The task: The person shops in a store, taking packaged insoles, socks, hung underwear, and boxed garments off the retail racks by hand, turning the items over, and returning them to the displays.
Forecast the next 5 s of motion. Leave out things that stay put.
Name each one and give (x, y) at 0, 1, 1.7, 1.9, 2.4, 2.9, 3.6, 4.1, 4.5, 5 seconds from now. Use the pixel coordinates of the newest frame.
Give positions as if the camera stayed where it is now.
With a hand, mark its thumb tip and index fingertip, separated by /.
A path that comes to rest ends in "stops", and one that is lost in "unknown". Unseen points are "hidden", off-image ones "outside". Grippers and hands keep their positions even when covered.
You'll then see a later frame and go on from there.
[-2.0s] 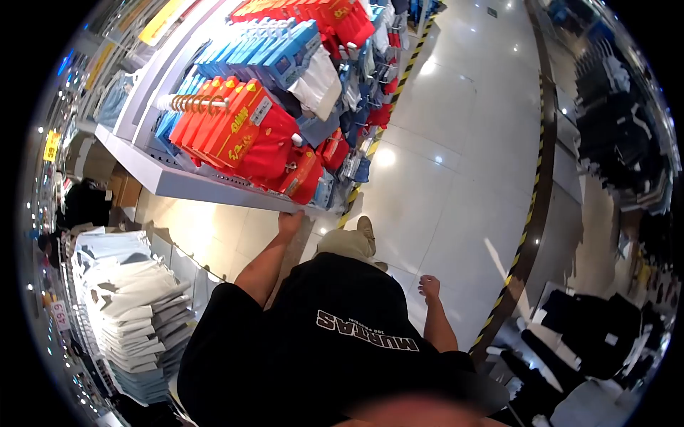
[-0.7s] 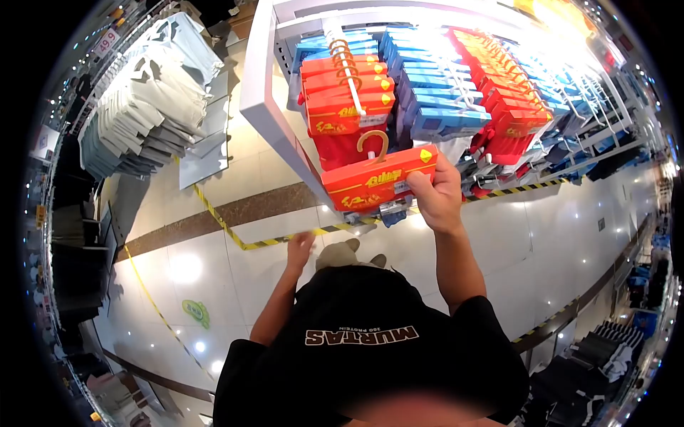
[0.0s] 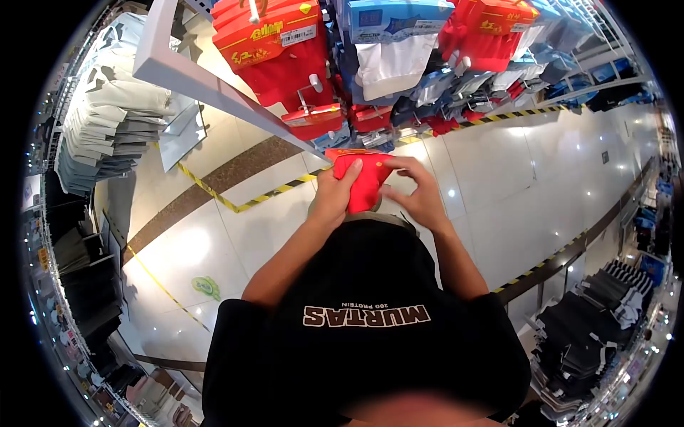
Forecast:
red underwear pack with wide orange-red header: (361, 176) (394, 176) (385, 165) (383, 181) (367, 156) (354, 131) (283, 59) stops
red underwear pack with orange-red header: (315, 121) (315, 121) (315, 121) (315, 121) (315, 121) (315, 121) (315, 121) (324, 121) (356, 161) (370, 165)
left hand: (358, 161)/(365, 161) (362, 153)/(375, 160) (389, 179)/(385, 163) (374, 173)/(381, 168) (357, 161)/(366, 153) (311, 162)/(325, 147) (294, 134)/(275, 123) (313, 127)/(303, 119) (338, 152)/(339, 147) (362, 164)/(368, 162)
right hand: (383, 193)/(388, 162) (425, 153)/(409, 148) (387, 169)/(387, 165) (390, 168)/(392, 169) (404, 158)/(394, 168) (391, 130)/(385, 117) (307, 48)/(306, 33) (369, 134)/(369, 114) (373, 152)/(375, 132) (389, 149)/(400, 134)

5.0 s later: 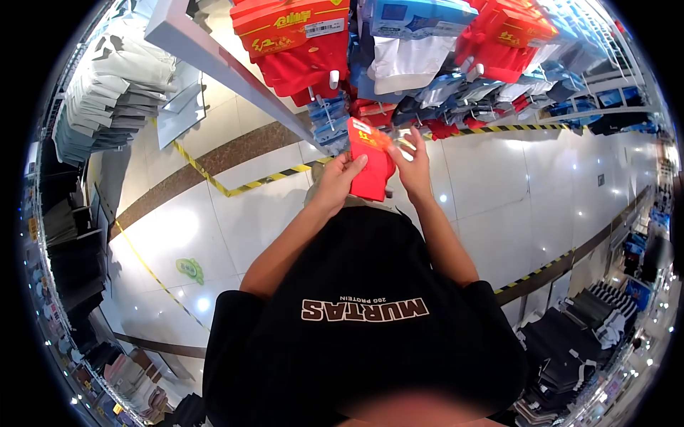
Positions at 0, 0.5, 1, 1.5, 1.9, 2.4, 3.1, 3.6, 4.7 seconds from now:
red underwear pack with orange-red header: (370, 160) (369, 168) (379, 171) (346, 164) (327, 177) (310, 166) (311, 159) (321, 162) (310, 156)
left hand: (363, 157)/(369, 156) (352, 141)/(365, 146) (385, 166)/(379, 146) (352, 164)/(355, 146) (324, 162)/(338, 151) (301, 153)/(315, 140) (296, 164)/(299, 137) (300, 166)/(304, 142) (289, 163)/(294, 148)
right hand: (392, 146)/(403, 132) (378, 167)/(371, 166) (398, 157)/(383, 163) (342, 180)/(349, 174) (339, 169)/(337, 160) (304, 175)/(315, 157) (316, 157)/(318, 144) (329, 160)/(327, 146) (316, 148)/(321, 138)

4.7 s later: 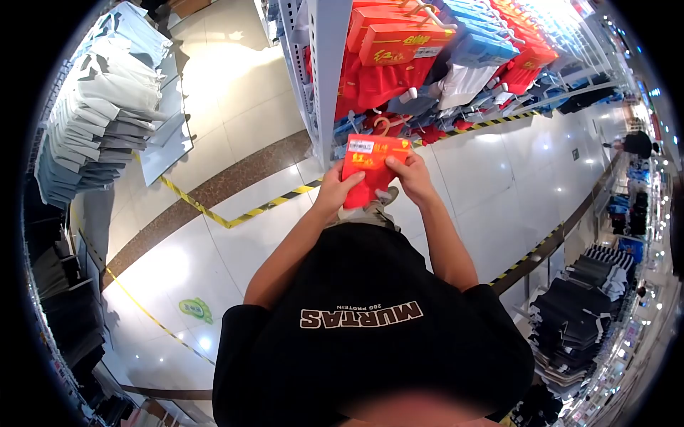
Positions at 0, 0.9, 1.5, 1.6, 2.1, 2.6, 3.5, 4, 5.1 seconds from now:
red underwear pack with orange-red header: (371, 167) (364, 120) stops
white underwear pack with blue header: (473, 66) (473, 66) (474, 68) (483, 72) (482, 137) (469, 166) (449, 157) (439, 153) (426, 169)
left hand: (361, 173)/(359, 159) (353, 190)/(353, 186) (398, 168)/(396, 168) (405, 163)/(402, 162) (487, 153)/(476, 135) (471, 145)/(469, 149) (447, 161)/(446, 148) (429, 153)/(431, 138) (442, 167)/(434, 153)
right hand: (390, 157)/(387, 149) (458, 116)/(458, 112) (508, 71)/(515, 63) (518, 72)/(518, 64) (509, 124)/(500, 118) (491, 164)/(487, 150) (460, 149)/(457, 159) (455, 145)/(448, 149) (439, 160)/(433, 164)

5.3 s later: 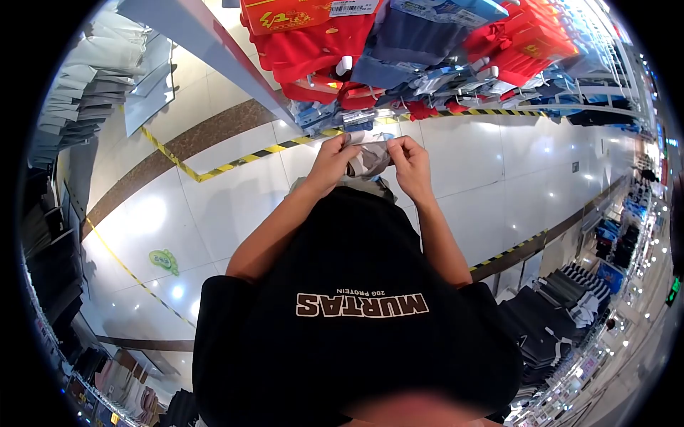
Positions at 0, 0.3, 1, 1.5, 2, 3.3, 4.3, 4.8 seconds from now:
white underwear pack with blue header: (368, 155) (362, 147) (376, 143) (425, 105) (439, 35) stops
red underwear pack with orange-red header: (531, 57) (531, 57) (531, 57) (531, 57) (531, 57) (449, 133) (376, 150) (384, 146)
left hand: (359, 147)/(364, 139) (348, 136)/(357, 128) (358, 130)/(377, 121) (354, 140)/(363, 135) (356, 145)/(362, 143) (423, 166)/(425, 140) (380, 147)/(379, 144) (369, 137)/(372, 133)
right hand: (389, 143)/(385, 149) (393, 142)/(384, 150) (398, 134)/(383, 130) (467, 105)/(465, 97) (489, 23)/(481, 14) (485, 126)/(483, 114) (393, 148)/(387, 140) (400, 141)/(396, 135)

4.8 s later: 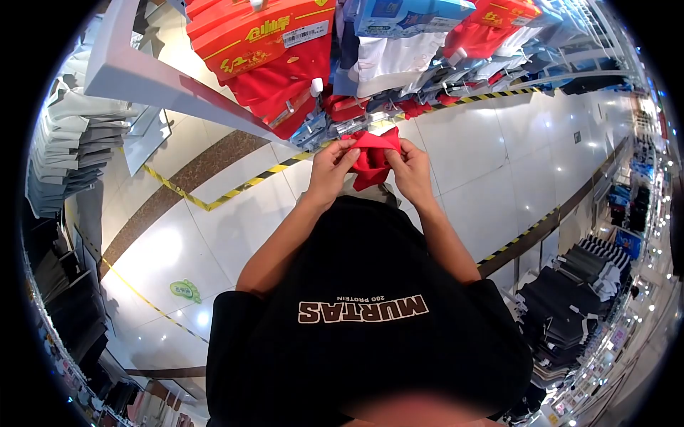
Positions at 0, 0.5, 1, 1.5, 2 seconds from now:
red underwear pack with orange-red header: (372, 157) (359, 164) (364, 159) (359, 154) (392, 155)
left hand: (356, 150)/(359, 146) (359, 152)/(362, 150) (346, 157)/(353, 154) (353, 153)/(356, 148) (379, 159)/(383, 149)
right hand: (387, 149)/(382, 143) (362, 168)/(365, 158) (378, 157)/(374, 149) (356, 190)/(357, 181) (418, 149)/(400, 142)

